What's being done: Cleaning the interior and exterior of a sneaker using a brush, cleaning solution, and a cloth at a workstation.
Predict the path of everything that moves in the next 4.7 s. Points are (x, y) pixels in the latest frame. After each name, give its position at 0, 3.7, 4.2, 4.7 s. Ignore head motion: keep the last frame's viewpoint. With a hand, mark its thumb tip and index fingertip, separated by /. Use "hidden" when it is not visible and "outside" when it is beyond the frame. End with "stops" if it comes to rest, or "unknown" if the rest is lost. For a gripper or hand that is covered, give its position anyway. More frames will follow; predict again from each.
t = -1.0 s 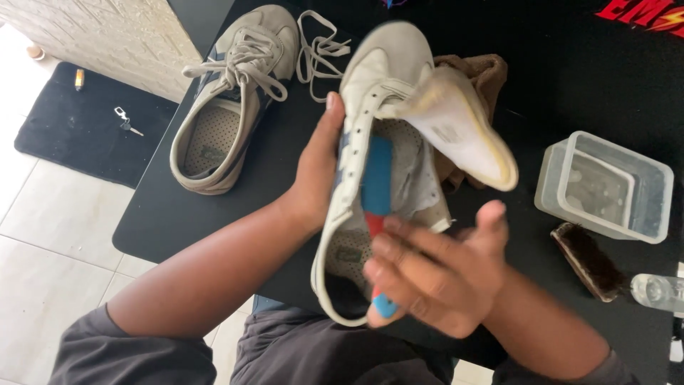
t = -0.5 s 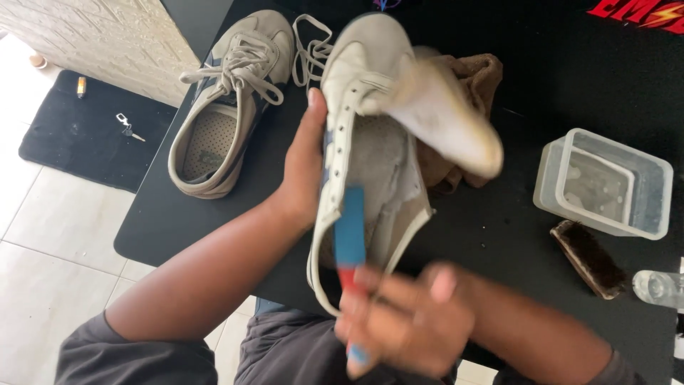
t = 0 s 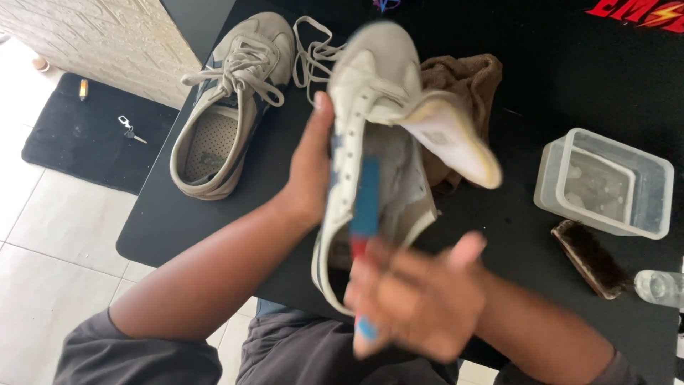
unlaced white sneaker: (376, 160) (378, 158) (377, 166) (354, 145)
blue and red brush: (362, 242) (358, 248) (375, 213) (355, 263)
left hand: (325, 96)/(378, 106) (328, 95)/(382, 101) (321, 96)/(371, 105) (305, 87)/(353, 78)
right hand: (370, 342)/(356, 284) (385, 356)/(374, 290) (392, 340)/(379, 267) (363, 344)/(352, 294)

